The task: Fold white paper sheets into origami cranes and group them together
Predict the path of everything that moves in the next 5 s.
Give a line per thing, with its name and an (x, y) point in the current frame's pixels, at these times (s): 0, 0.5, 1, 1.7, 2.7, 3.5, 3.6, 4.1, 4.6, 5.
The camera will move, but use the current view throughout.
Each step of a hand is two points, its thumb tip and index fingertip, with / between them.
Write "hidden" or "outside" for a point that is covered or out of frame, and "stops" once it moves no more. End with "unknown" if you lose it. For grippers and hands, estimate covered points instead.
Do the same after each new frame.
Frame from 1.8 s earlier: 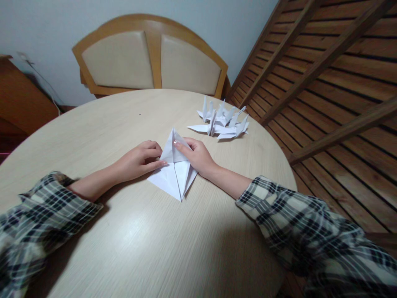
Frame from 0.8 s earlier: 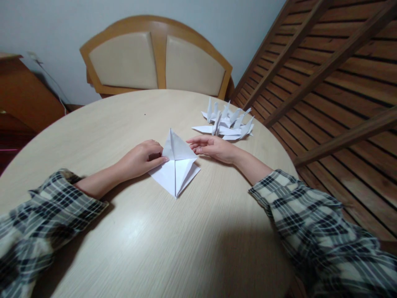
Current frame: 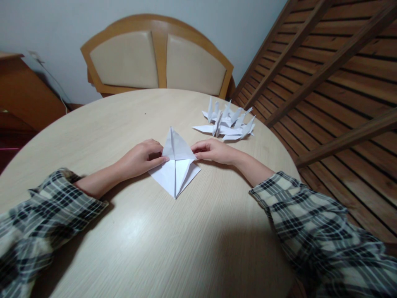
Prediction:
partly folded white origami paper: (175, 165) (174, 166) (174, 166) (174, 166) (173, 167) (174, 167) (174, 167) (180, 164) (180, 155) (178, 153)
left hand: (169, 158)/(157, 163) (169, 158)/(157, 163) (170, 158)/(157, 162) (170, 158)/(158, 162) (169, 156)/(162, 162) (168, 157)/(172, 141) (168, 156)/(171, 143) (180, 176)/(176, 163) (173, 167)/(172, 161) (164, 163)/(170, 159)
right hand: (193, 160)/(185, 157) (190, 161)/(186, 160) (187, 161)/(187, 162) (184, 160)/(187, 161) (179, 154)/(186, 161) (181, 152)/(191, 159) (181, 153)/(191, 158) (186, 152)/(195, 155) (184, 143)/(196, 158) (197, 133)/(202, 150)

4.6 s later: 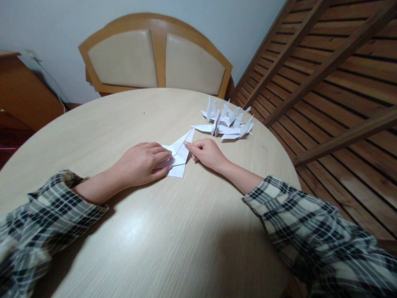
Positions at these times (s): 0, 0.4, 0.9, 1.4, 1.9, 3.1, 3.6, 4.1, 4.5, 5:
partly folded white origami paper: (179, 156) (177, 153) (173, 156) (172, 151) (171, 151) (172, 151) (169, 146) (165, 146) (170, 155) (169, 151)
left hand: (172, 167)/(170, 161) (163, 164)/(169, 159) (160, 157)/(171, 153) (164, 150)/(172, 149) (167, 154)/(174, 153) (167, 147)/(161, 153) (162, 143)/(156, 151) (158, 140)/(153, 152) (165, 150)/(162, 158) (159, 147)/(160, 135)
right hand: (183, 144)/(194, 158) (195, 133)/(200, 150) (192, 154)/(172, 143) (189, 151)/(179, 136) (184, 149)/(188, 141) (192, 138)/(192, 136) (200, 130)/(201, 131) (190, 150)/(182, 144) (183, 163)/(175, 159) (186, 167)/(173, 162)

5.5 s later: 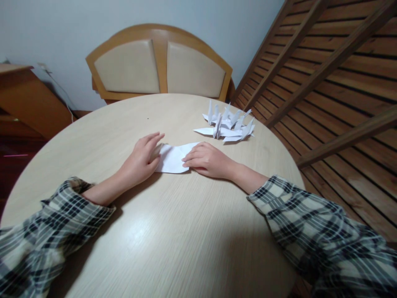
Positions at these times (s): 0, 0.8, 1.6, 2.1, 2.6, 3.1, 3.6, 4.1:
partly folded white origami paper: (173, 158) (179, 159) (187, 162) (187, 161) (187, 159) (186, 158) (183, 158) (182, 162)
left hand: (161, 155)/(166, 137) (170, 175)/(178, 159) (177, 184)/(186, 168) (187, 196)/(193, 179) (189, 200)/(196, 181) (189, 199)/(196, 183) (191, 192)/(194, 181) (165, 154)/(168, 154)
right hand: (191, 167)/(183, 169) (193, 163)/(186, 162) (193, 157)/(193, 159) (193, 157)/(192, 158) (195, 155)/(191, 149) (197, 151)/(191, 151) (191, 164)/(184, 161) (192, 165)/(184, 161)

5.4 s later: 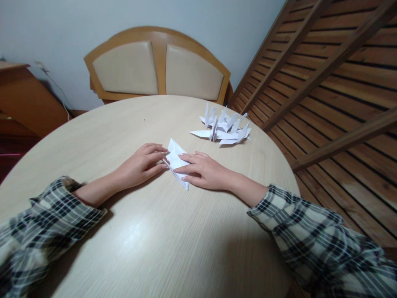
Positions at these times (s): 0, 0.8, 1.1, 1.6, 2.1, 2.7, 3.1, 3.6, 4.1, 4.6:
left hand: (167, 165)/(169, 163) (167, 163)/(165, 164) (168, 164)/(165, 162) (170, 164)/(169, 162) (175, 176)/(174, 173) (181, 194)/(177, 172) (183, 197)/(176, 173) (169, 168)/(165, 165) (166, 165)/(163, 164) (166, 164)/(170, 160)
right hand: (183, 178)/(174, 172) (181, 182)/(173, 169) (180, 182)/(171, 168) (180, 182)/(172, 167) (180, 182)/(171, 167) (179, 182)/(171, 166) (180, 182)/(172, 165) stops

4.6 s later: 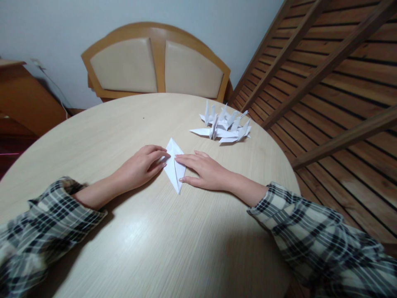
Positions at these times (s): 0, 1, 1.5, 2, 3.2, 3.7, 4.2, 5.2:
left hand: (166, 163)/(170, 159) (168, 163)/(166, 160) (171, 165)/(171, 154) (171, 166)/(172, 154) (169, 165)/(173, 160) (166, 164)/(174, 165) (167, 168)/(172, 170) (169, 171)/(174, 172)
right hand: (180, 180)/(172, 161) (179, 175)/(172, 159) (181, 164)/(181, 152) (182, 166)/(180, 154) (183, 165)/(182, 164) (184, 165)/(180, 166) stops

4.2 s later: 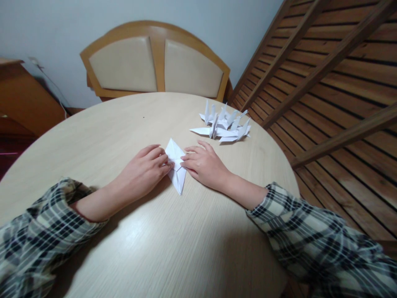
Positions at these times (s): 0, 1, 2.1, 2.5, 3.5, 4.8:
left hand: (167, 168)/(172, 171) (169, 171)/(174, 173) (166, 171)/(171, 165) (167, 172)/(170, 170) (161, 161)/(165, 159) (163, 156)/(170, 158)
right hand: (186, 167)/(181, 168) (184, 168)/(181, 168) (183, 168)/(178, 162) (183, 169)/(179, 167) (187, 162)/(181, 161) (187, 156)/(183, 160)

